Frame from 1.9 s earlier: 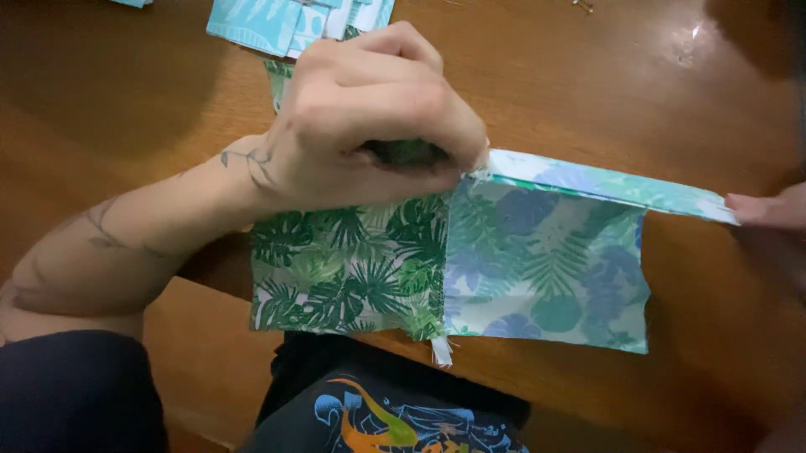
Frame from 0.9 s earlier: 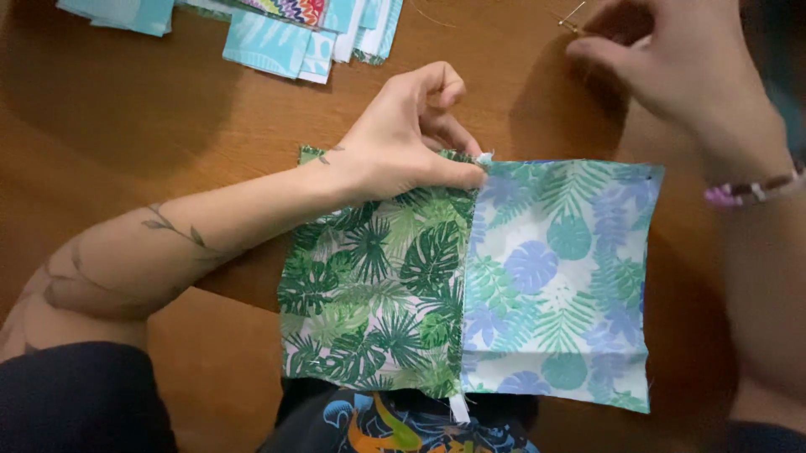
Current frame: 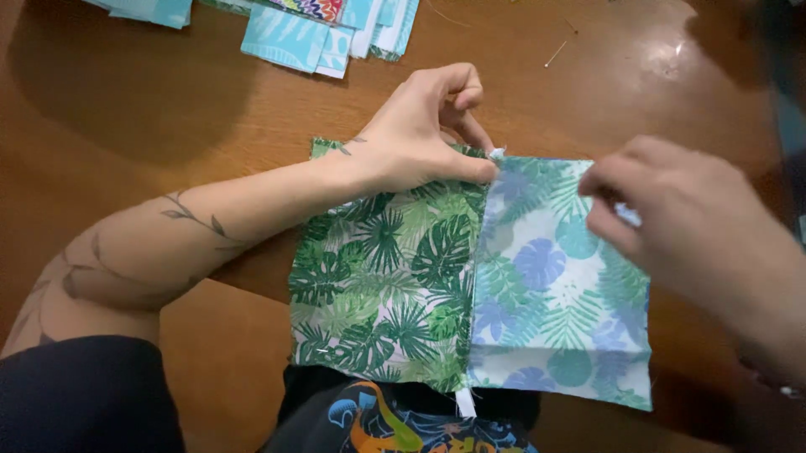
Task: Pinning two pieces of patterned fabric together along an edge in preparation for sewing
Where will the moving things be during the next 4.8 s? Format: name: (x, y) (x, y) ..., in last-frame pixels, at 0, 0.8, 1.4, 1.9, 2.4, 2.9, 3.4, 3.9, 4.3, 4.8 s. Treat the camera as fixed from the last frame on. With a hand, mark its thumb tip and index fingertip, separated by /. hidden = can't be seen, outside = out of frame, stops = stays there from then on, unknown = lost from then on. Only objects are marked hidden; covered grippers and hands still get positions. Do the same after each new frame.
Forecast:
left hand: (494, 173)/(454, 111) (496, 167)/(461, 118) (490, 163)/(462, 114) (494, 165)/(463, 116) (484, 164)/(461, 121) (485, 166)/(455, 117) (506, 161)/(452, 113) stops
right hand: (588, 201)/(586, 188) (519, 161)/(536, 149) (514, 167)/(527, 155) (515, 162)/(529, 149) (506, 166)/(513, 159) (503, 165)/(512, 157) (507, 150)/(520, 145) (507, 152)/(522, 145) (503, 162)/(514, 154) (501, 162)/(509, 155)

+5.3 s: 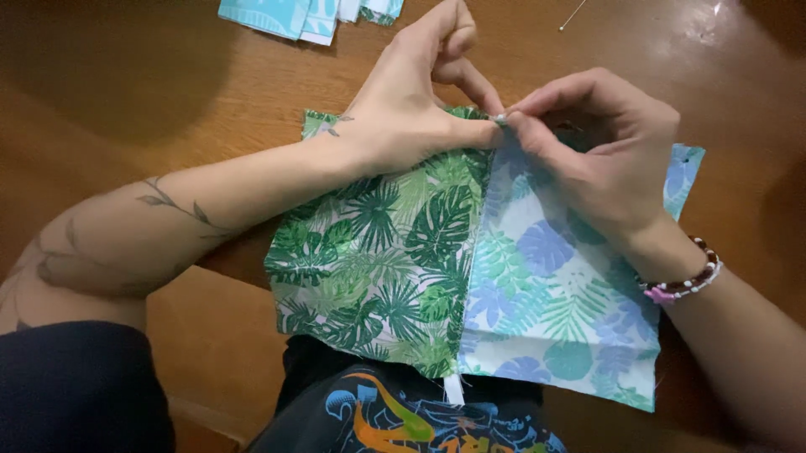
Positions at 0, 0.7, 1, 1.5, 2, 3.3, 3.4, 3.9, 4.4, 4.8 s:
left hand: (505, 125)/(447, 60) (497, 129)/(445, 56) (496, 128)/(447, 58) (506, 130)/(445, 56) (491, 168)/(462, 83) (486, 163)/(448, 89) (488, 159)/(446, 89) (482, 160)/(438, 113) (470, 152)/(441, 97) (475, 155)/(458, 97)
right hand: (508, 114)/(526, 105) (505, 125)/(517, 125) (503, 127)/(514, 127) (504, 116)/(513, 104) (510, 119)/(515, 114) (505, 125)/(511, 137) (501, 126)/(513, 134) (502, 123)/(509, 130) (493, 127)/(502, 126) (497, 128)/(509, 123)

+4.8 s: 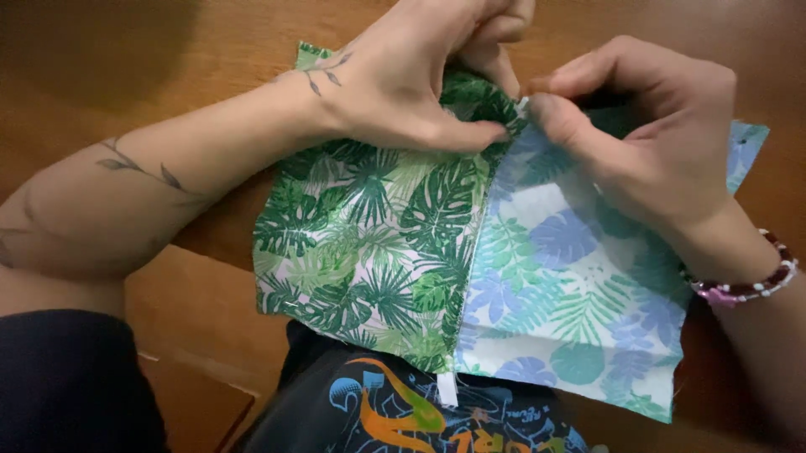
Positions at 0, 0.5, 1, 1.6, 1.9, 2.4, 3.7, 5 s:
left hand: (506, 128)/(494, 55) (496, 130)/(529, 40) (505, 131)/(530, 44) (507, 119)/(516, 87) (508, 130)/(513, 69) (531, 138)/(521, 94) (506, 326)/(597, 172) (322, 124)/(325, 53)
right hand: (535, 96)/(550, 91) (534, 102)/(551, 96) (536, 83)/(547, 89) (539, 96)/(558, 96) (558, 90)/(560, 72) (696, 99)/(728, 46) (594, 256)/(659, 146) (515, 135)/(520, 67)

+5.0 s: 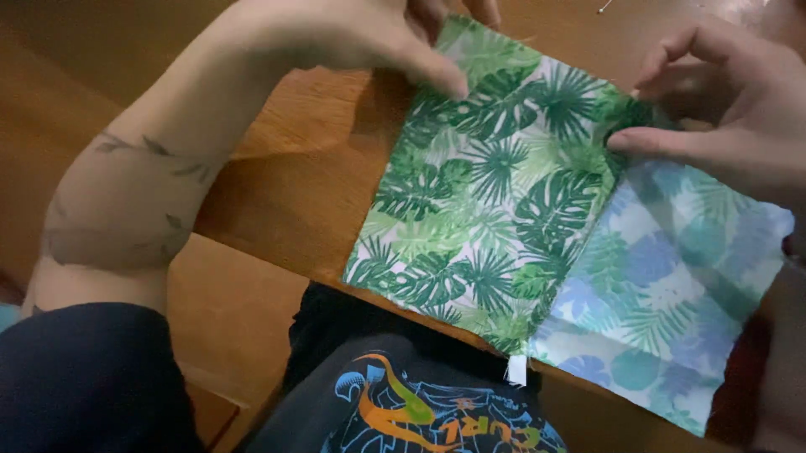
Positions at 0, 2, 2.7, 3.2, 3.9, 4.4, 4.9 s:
leaf-patterned fabric piece: (582, 233) (560, 226) (580, 222) (579, 231) (578, 213) (564, 223) (564, 230)
white-headed sewing pin: (604, 5) (604, 5) (604, 5) (604, 5) outside (509, 12) (510, 15)
left hand: (465, 96)/(490, 31) (451, 27)/outside (459, 50)/(450, 45) (436, 35)/outside (453, 27)/outside (453, 27)/outside (455, 32)/outside
right hand: (617, 147)/(643, 89) (424, 344)/(355, 295) (425, 337)/(360, 296) (498, 179)/(464, 164) outside (490, 23)/(503, 19) (495, 20)/(513, 28)

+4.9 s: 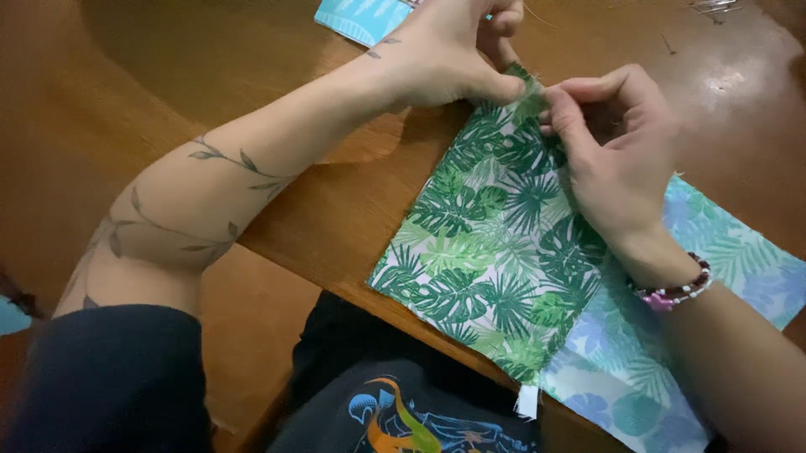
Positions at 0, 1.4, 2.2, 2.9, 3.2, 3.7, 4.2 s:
leaf-patterned fabric piece: (594, 274) (596, 277) (615, 279) (605, 267) stops
left hand: (512, 93)/(500, 37) (539, 97)/(510, 55) (554, 194)/(586, 140) (559, 271)/(599, 160) (557, 279)/(590, 139) (558, 281)/(584, 134) (568, 295)/(624, 162)
right hand: (550, 89)/(565, 98) (543, 109)/(560, 112) (709, 147)/(706, 139) (656, 221)/(714, 180) (664, 218)/(658, 177) (676, 224)/(645, 183) (637, 197)/(642, 178)

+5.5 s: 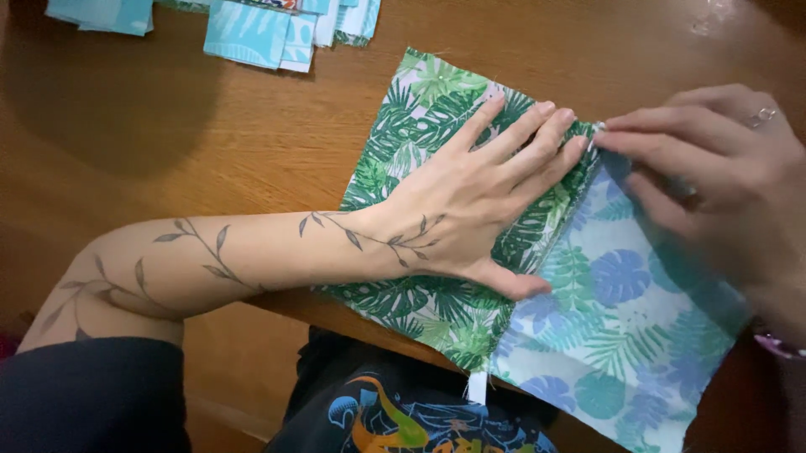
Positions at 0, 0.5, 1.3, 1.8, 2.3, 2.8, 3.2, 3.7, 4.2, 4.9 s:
left hand: (551, 298)/(580, 139) (550, 296)/(579, 131) (537, 305)/(578, 140) (533, 266)/(532, 79) (565, 265)/(592, 137) (560, 279)/(591, 143) (559, 279)/(590, 142) (556, 277)/(588, 143) (565, 278)/(594, 141) (566, 280)/(582, 141)
right hand: (622, 148)/(597, 135) (611, 148)/(593, 143) (624, 151)/(597, 143) (621, 157)/(594, 144) (632, 154)/(594, 147) (627, 41)/(622, 33) unknown

